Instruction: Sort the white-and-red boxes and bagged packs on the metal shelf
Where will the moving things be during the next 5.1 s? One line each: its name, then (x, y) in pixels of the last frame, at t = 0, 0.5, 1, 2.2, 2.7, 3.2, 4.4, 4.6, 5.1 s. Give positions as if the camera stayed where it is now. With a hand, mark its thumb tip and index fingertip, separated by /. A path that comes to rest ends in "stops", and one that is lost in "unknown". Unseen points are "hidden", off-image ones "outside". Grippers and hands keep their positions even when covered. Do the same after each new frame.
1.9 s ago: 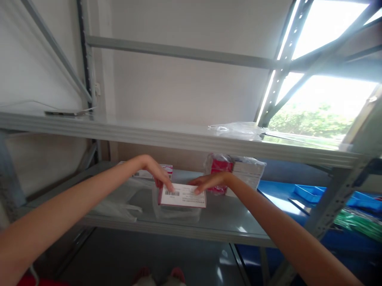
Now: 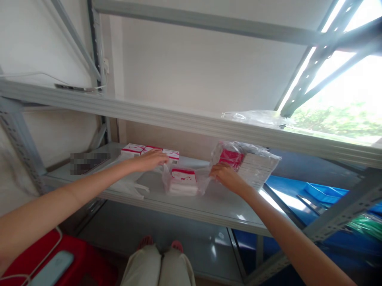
white-and-red box: (183, 180) (183, 181) (184, 185) (182, 188) stops
left hand: (164, 164)/(166, 167) (172, 149)/(174, 150) (186, 158)/(186, 154) (177, 166)/(180, 168) (178, 163)/(178, 164) (187, 175)/(186, 176) (172, 172)/(174, 175) (167, 175)/(168, 178) (163, 174)/(170, 176)
right hand: (215, 175)/(212, 178) (209, 157)/(207, 159) (197, 154)/(197, 162) unknown

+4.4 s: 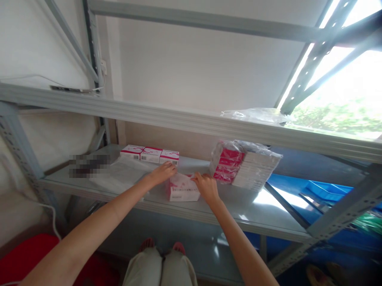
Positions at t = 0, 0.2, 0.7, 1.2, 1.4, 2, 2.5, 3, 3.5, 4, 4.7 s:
white-and-red box: (183, 188) (184, 190) (184, 190) (184, 189) (183, 188) (181, 189) (222, 151) (238, 151) (238, 152) (237, 148) (237, 148)
translucent plastic bag: (183, 187) (184, 189) (184, 189) (184, 188) (183, 188) (181, 188) (221, 150) (237, 151) (237, 152) (236, 147) (236, 147)
left hand: (172, 173)/(174, 176) (167, 176)/(168, 180) (163, 175)/(170, 177) (187, 214)/(191, 211) (172, 198)/(175, 197) (173, 201)/(173, 192) (210, 160)/(209, 150) (231, 147)/(230, 143) (230, 150)/(228, 147) (216, 158)/(213, 148) (143, 179)/(136, 179)
right hand: (193, 179)/(196, 180) (199, 191)/(198, 192) (203, 196)/(200, 192) (194, 197)/(189, 172) (197, 205)/(200, 178) (188, 203)/(193, 185) (230, 161)/(234, 148) unknown

